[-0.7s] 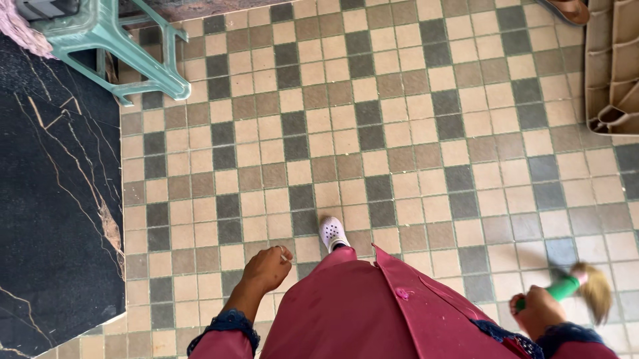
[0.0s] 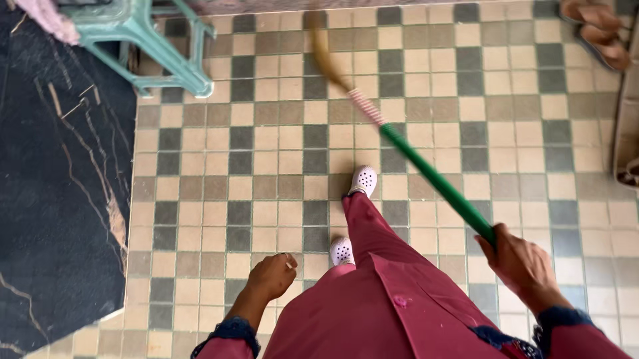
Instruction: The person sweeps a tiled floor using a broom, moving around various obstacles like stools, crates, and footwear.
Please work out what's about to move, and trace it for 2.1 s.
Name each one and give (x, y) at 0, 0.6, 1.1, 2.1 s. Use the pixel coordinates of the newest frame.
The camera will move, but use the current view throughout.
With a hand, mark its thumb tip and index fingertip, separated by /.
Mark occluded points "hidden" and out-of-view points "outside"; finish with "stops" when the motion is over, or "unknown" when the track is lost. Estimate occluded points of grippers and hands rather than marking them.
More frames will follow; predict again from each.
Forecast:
grass broom with green handle: (384, 130) (280, 162) (275, 44) (447, 197)
left hand: (291, 267)/(293, 263) (273, 204)/(274, 203) (232, 187)/(237, 188) (226, 71)/(231, 74)
right hand: (479, 235)/(498, 237) (368, 140)/(367, 129) (355, 59)/(370, 53) (419, 239)/(409, 251)

